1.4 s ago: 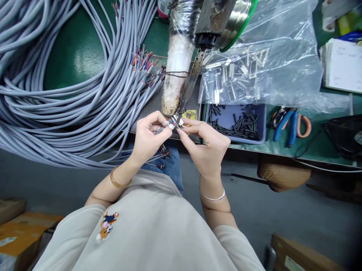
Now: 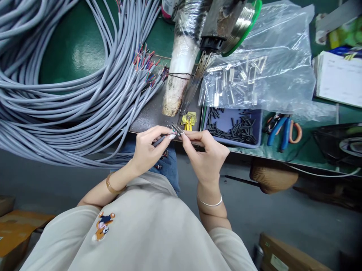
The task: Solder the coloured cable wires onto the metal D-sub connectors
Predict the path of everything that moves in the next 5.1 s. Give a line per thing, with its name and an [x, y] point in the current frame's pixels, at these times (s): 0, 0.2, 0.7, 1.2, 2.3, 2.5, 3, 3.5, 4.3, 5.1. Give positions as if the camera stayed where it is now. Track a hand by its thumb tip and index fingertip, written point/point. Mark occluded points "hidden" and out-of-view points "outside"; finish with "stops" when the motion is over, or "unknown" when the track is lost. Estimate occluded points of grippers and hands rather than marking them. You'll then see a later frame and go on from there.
grey cable with D-sub connector: [172, 133] [173, 140] [167, 169] [145, 166] hidden hidden hidden hidden hidden hidden
grey cable with coloured wires: hidden hidden hidden [130, 113] [171, 143] [172, 145] [179, 148] [165, 147] [168, 151] [169, 150]
thin metal pick: hidden hidden [230, 141] [219, 152] hidden hidden [204, 132] hidden hidden hidden
left hand: [173, 137]/[173, 136] [172, 137]/[172, 141] [170, 167]/[171, 168] [132, 116]/[133, 114] [176, 148]/[170, 144] [175, 148]/[170, 147] [180, 151]/[182, 150] [171, 147]/[166, 152] [174, 156]/[169, 158] [176, 155]/[171, 157]
right hand: [184, 135]/[184, 140] [182, 137]/[184, 142] [228, 167]/[224, 157] [207, 174]/[199, 164] [179, 149]/[176, 155] [188, 143]/[183, 143] [212, 143]/[203, 144] [174, 144]/[171, 146] [174, 149]/[171, 150] [178, 149]/[179, 150]

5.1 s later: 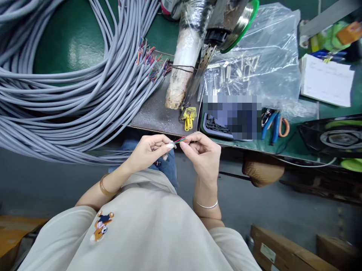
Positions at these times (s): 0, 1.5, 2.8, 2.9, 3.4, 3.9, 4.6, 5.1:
grey cable with coloured wires: [172, 144] [169, 143] [171, 142] [172, 143] [172, 149] [174, 151] [172, 145] [170, 144]
left hand: [180, 147]/[173, 150] [174, 144]/[171, 147] [175, 144]/[172, 146] [176, 146]/[174, 147] [176, 151]/[178, 152] [179, 154]/[180, 154] [177, 145]/[173, 149] [175, 144]/[169, 148]

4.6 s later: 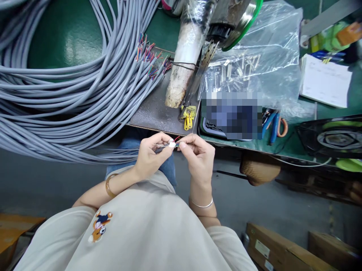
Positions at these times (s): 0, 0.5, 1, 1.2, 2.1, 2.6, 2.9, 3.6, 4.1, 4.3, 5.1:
grey cable with coloured wires: [172, 144] [170, 143] [148, 143] [143, 145] [166, 145] [169, 142] [168, 141] [167, 140] [166, 140] [166, 140] [164, 147]
left hand: [176, 144]/[173, 148] [174, 144]/[168, 147] [151, 141]/[145, 145] [143, 144]/[138, 148] [170, 144]/[162, 147] [176, 141]/[167, 146] [173, 139]/[165, 144] [172, 139]/[164, 145] [170, 138]/[164, 144] [172, 139]/[165, 144] [171, 150]/[161, 153]
right hand: [178, 142]/[177, 148] [177, 142]/[175, 147] [186, 149]/[177, 146] [169, 150]/[162, 145] [169, 152]/[171, 139] [198, 136]/[191, 145] [175, 142]/[172, 141] [174, 141]/[172, 142] [174, 143]/[173, 146] [173, 144]/[172, 149] [237, 100]/[237, 102]

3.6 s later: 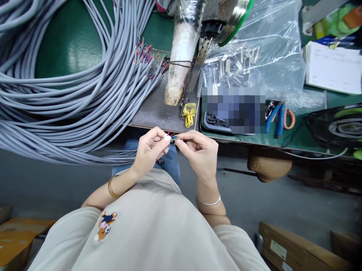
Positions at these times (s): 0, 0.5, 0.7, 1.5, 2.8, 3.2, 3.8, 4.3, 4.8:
grey cable with coloured wires: [169, 139] [168, 138] [168, 138] [166, 145] [171, 132] [175, 136] [173, 140] [172, 128] [174, 122]
metal D-sub connector: hidden hidden hidden hidden [192, 131] [182, 133] [185, 141] [183, 124] [184, 119]
left hand: [173, 137]/[166, 143] [171, 136]/[166, 142] [173, 136]/[167, 142] [172, 148]/[163, 151] [179, 131]/[169, 136] [181, 138]/[175, 139] [180, 140]/[174, 141] [178, 129]/[169, 133] [179, 124]/[172, 128]
right hand: [176, 139]/[174, 140] [175, 140]/[174, 144] [175, 142]/[174, 147] [238, 94]/[238, 97] [199, 133]/[204, 140] [190, 137]/[193, 140] [191, 139]/[198, 143] [189, 133]/[189, 133] [187, 128]/[188, 132]

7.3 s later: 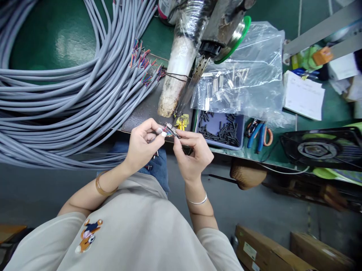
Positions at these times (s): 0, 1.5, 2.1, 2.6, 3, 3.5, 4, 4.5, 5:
grey cable with coloured wires: [163, 134] [163, 131] [163, 131] [163, 133] [164, 130] [163, 131] [163, 132] [163, 144] [160, 146]
metal D-sub connector: [173, 131] [172, 129] [172, 129] [173, 130] [172, 126] [171, 127] [171, 130] [172, 135] [169, 143]
left hand: [170, 136]/[159, 136] [171, 132]/[160, 133] [169, 131]/[161, 133] [169, 135]/[161, 135] [170, 133]/[162, 133] [170, 132]/[161, 133] [170, 134]/[161, 135] [171, 148]/[162, 135] [167, 149]/[165, 143]
right hand: [175, 138]/[176, 143] [173, 134]/[176, 142] [172, 134]/[175, 141] [207, 144]/[216, 136] [175, 136]/[176, 140] [174, 136]/[175, 140] [173, 139]/[173, 144] [178, 141]/[178, 145] [181, 145]/[179, 143]

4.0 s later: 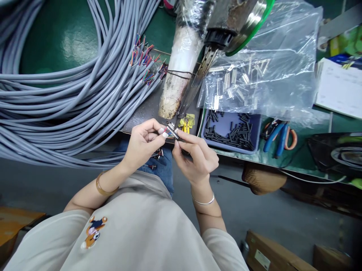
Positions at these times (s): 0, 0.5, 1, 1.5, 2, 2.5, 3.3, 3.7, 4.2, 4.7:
grey cable with coloured wires: [164, 135] [163, 147] [159, 150] [164, 151] [152, 156] [141, 153] [162, 148] [165, 137] stops
metal D-sub connector: [173, 132] [173, 137] [169, 147] [166, 145] [167, 159] [155, 151] [171, 140] [174, 130] stops
left hand: [171, 137]/[161, 137] [172, 151]/[163, 137] [167, 153]/[166, 146] [166, 153]/[165, 151] [153, 160]/[145, 154] [140, 157]/[134, 151] [169, 148]/[161, 147] [171, 139]/[164, 139] [171, 136]/[165, 136] [171, 138]/[163, 139]
right hand: [175, 141]/[175, 148] [180, 144]/[179, 149] [183, 149]/[181, 146] [172, 151]/[171, 156] [199, 158]/[204, 155] unknown

